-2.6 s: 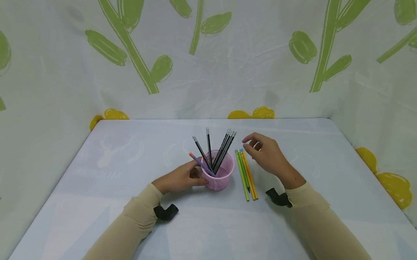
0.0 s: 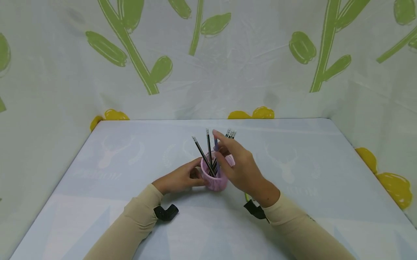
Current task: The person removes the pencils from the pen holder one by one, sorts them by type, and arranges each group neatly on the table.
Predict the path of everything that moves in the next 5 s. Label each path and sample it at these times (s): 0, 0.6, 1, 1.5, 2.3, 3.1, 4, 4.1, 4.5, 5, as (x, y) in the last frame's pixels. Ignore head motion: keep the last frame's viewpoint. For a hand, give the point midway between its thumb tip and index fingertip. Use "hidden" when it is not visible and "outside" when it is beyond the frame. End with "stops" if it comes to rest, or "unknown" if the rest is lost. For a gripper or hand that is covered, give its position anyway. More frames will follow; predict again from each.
purple pencil with orange eraser: (217, 153) (226, 147) (228, 146) (235, 142) (239, 139) (258, 143) (253, 164) (252, 164) (252, 168) (253, 171)
right hand: (213, 145) (226, 135) (229, 132) (239, 127) (251, 119) (267, 118) (247, 142) (247, 143) (247, 148) (246, 152)

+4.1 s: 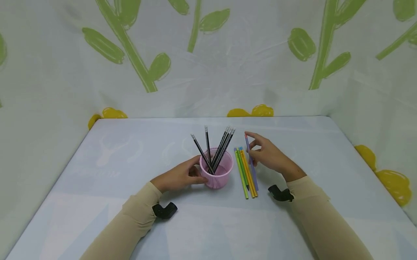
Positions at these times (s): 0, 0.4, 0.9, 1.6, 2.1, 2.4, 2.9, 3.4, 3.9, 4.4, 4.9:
purple pencil with orange eraser: (251, 162) (251, 166) (252, 169) (253, 170) (252, 171) (253, 172) (252, 172) (257, 192) stops
left hand: (208, 171) (208, 171) (208, 171) (208, 170) (208, 170) (208, 170) (208, 171) (208, 171) (208, 170) (208, 170) (200, 155)
right hand: (246, 141) (246, 147) (245, 151) (244, 153) (243, 154) (243, 155) (243, 155) (231, 150) (218, 161) stops

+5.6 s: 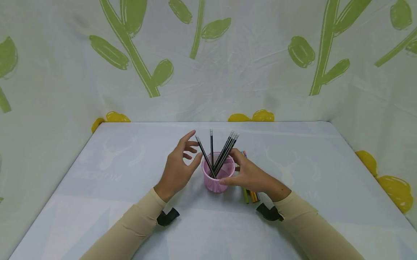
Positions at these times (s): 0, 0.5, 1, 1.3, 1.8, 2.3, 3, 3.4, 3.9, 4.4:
black striped pencil: (206, 157) (206, 157) (206, 158) (206, 159) (206, 160) (206, 160) (208, 160) (207, 160) (203, 158) (196, 152)
left hand: (197, 142) (199, 145) (199, 147) (200, 148) (202, 150) (202, 151) (202, 151) (202, 151) (195, 145) (180, 136)

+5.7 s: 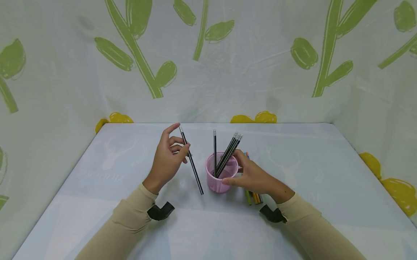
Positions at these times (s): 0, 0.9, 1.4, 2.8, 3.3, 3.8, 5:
black striped pencil: (192, 160) (190, 180) (186, 181) (186, 187) stops
left hand: (184, 134) (191, 157) (189, 162) (190, 161) (198, 145) (210, 137) (214, 141)

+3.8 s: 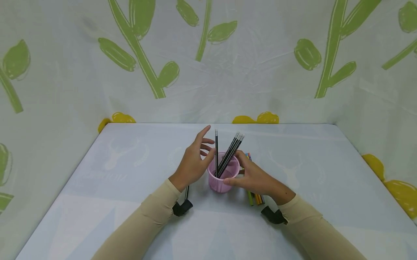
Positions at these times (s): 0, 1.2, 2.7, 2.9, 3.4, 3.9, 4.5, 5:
black striped pencil: (217, 153) (216, 153) (218, 154) (215, 152) (204, 143) (189, 136) (184, 167) (185, 184)
left hand: (212, 138) (216, 142) (218, 144) (213, 139) (197, 127) (179, 117) (184, 142) (190, 162)

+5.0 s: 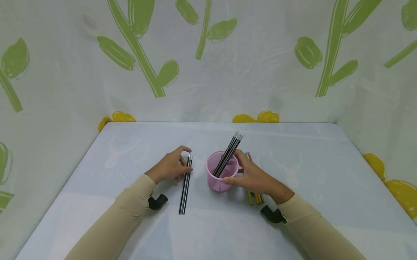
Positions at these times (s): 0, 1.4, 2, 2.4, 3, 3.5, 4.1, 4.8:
black striped pencil: (225, 153) (225, 153) (225, 153) (225, 153) (227, 152) (222, 152) (220, 153) (210, 155)
left hand: (190, 161) (192, 157) (212, 139) (224, 134) (234, 138) (228, 136) (225, 138) (210, 141)

